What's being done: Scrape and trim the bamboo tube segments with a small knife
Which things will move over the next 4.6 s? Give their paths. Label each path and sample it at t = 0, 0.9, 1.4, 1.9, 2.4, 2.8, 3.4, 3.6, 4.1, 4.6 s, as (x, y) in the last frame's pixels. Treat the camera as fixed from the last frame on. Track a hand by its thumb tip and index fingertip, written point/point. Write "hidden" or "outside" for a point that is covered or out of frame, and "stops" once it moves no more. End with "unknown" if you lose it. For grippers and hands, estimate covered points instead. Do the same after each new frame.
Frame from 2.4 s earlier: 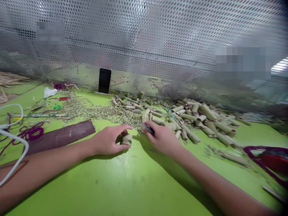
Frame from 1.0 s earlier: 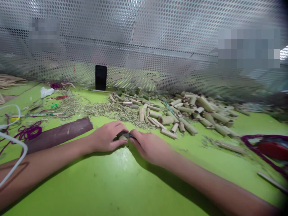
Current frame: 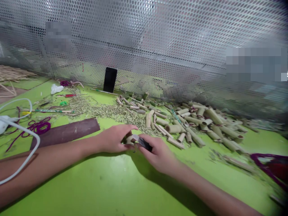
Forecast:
small knife with red handle: (145, 144) (158, 130) (144, 142) (139, 141) (141, 147) (140, 142) (142, 145) (145, 143) (144, 142) (141, 142)
left hand: (134, 149)/(138, 131) (133, 148)/(137, 128) (133, 148)/(137, 130) (134, 149)/(136, 135) (134, 148)/(132, 142) (133, 148)/(134, 137) (133, 148)/(135, 141) (133, 149)/(138, 133) stops
right hand: (138, 145)/(135, 149) (147, 128)/(148, 131) (140, 141)/(141, 144) (138, 142)/(138, 145) (138, 146)/(139, 150) (139, 141)/(138, 144) (139, 145)/(140, 149) (140, 142)/(139, 144) (137, 143)/(134, 145) (138, 143)/(134, 144)

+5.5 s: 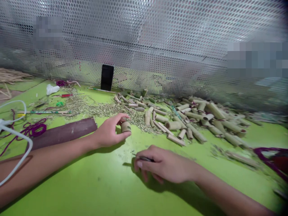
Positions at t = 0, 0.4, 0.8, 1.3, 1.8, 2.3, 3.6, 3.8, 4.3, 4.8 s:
short bamboo tube segment: (126, 127) (128, 134) (128, 141) (128, 141) (129, 143) (128, 139) (128, 138) (128, 138) (128, 141) (128, 142)
small knife with red handle: (147, 159) (163, 142) (139, 139) (138, 140) (142, 144) (142, 140) (155, 128) (150, 131) (138, 139) (138, 141)
left hand: (131, 133)/(130, 119) (132, 141)/(133, 125) (131, 146)/(135, 132) (134, 147)/(132, 137) (133, 147)/(134, 139) (133, 147)/(138, 130) (132, 147)/(136, 126) (132, 147)/(136, 126) (133, 149)/(136, 131) (134, 148)/(130, 139)
right hand: (136, 159)/(138, 170) (152, 121)/(146, 129) (138, 138)/(139, 145) (137, 140)/(137, 145) (137, 144)/(140, 150) (134, 141)/(135, 143) (144, 126)/(145, 131) (143, 129)/(143, 133) (136, 138)/(138, 143) (136, 141)/(138, 145)

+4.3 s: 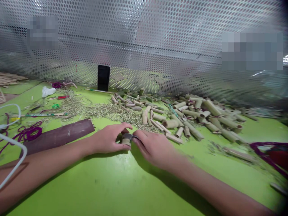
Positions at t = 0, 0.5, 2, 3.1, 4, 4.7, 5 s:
small knife with red handle: (135, 139) (136, 141) (152, 131) (135, 138) (137, 143) (140, 141) (141, 140)
left hand: (130, 149)/(133, 131) (132, 148)/(128, 139) (128, 147)/(133, 130) (130, 146)/(131, 131) (130, 146)/(129, 138) (129, 146)/(134, 128) (129, 146)/(134, 127)
right hand: (134, 138)/(136, 143) (134, 141)/(136, 145) (140, 130)/(140, 134) (134, 138)/(134, 142) (135, 142)/(137, 146) (134, 141)/(129, 141) (136, 139)/(133, 141)

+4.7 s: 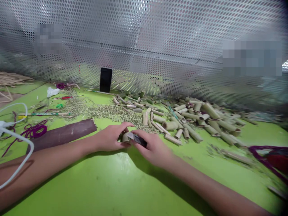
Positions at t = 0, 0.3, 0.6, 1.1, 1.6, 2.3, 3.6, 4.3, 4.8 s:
small knife with red handle: (140, 141) (141, 140) (142, 140) (142, 141) (152, 125) (136, 137) (144, 139) (139, 140) (149, 137)
left hand: (130, 146)/(135, 129) (130, 146)/(135, 128) (130, 146)/(135, 129) (129, 147)/(134, 128) (131, 147)/(134, 127) (133, 147)/(132, 135) (132, 149)/(134, 127) (131, 149)/(134, 130) (130, 147)/(132, 131)
right hand: (135, 141)/(130, 141) (137, 139)/(133, 141) (136, 139)/(131, 138) (138, 139)/(133, 138) (146, 125)/(147, 126) (136, 138)/(136, 142) (136, 140)/(137, 141) (135, 142)/(132, 143) (139, 135)/(139, 142)

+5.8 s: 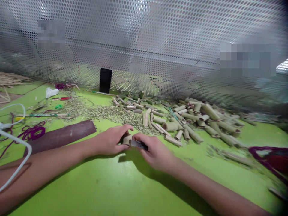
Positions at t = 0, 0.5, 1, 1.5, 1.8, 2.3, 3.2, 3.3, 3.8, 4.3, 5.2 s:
small knife with red handle: (142, 145) (150, 129) (138, 138) (135, 139) (135, 138) (137, 139) (144, 147) (144, 146) (144, 142) (143, 141) (156, 137)
left hand: (130, 148)/(134, 132) (131, 147)/(133, 133) (131, 147)/(132, 134) (132, 147)/(132, 134) (132, 148)/(131, 136) (133, 149)/(133, 138) (132, 148)/(136, 129) (131, 148)/(135, 129) (132, 149)/(136, 131) (132, 151)/(131, 142) (130, 149)/(134, 138)
right hand: (139, 145)/(132, 146) (146, 128)/(145, 127) (138, 137)/(139, 142) (136, 140)/(135, 143) (135, 140)/(136, 143) (136, 141)/(137, 144) (136, 147)/(130, 145) (136, 147)/(130, 147) (136, 143)/(133, 145) (135, 142)/(137, 148) (141, 131)/(142, 134)

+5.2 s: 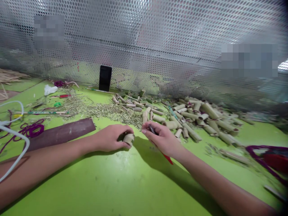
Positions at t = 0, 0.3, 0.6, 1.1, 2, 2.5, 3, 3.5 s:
small knife with red handle: (155, 136) (152, 130) (146, 143) (141, 143) (136, 136) (134, 135) (134, 135) (136, 137)
left hand: (129, 147)/(133, 136) (130, 148)/(132, 137) (130, 148)/(132, 137) (130, 148)/(133, 138) (132, 145)/(129, 134) (133, 146)/(133, 130) (133, 146)/(134, 132) (134, 147)/(132, 137)
right hand: (140, 130)/(141, 133) (144, 129)/(144, 133) (141, 143)/(132, 138) (138, 143)/(132, 141) (137, 135)/(138, 141) (136, 137)/(135, 141) stops

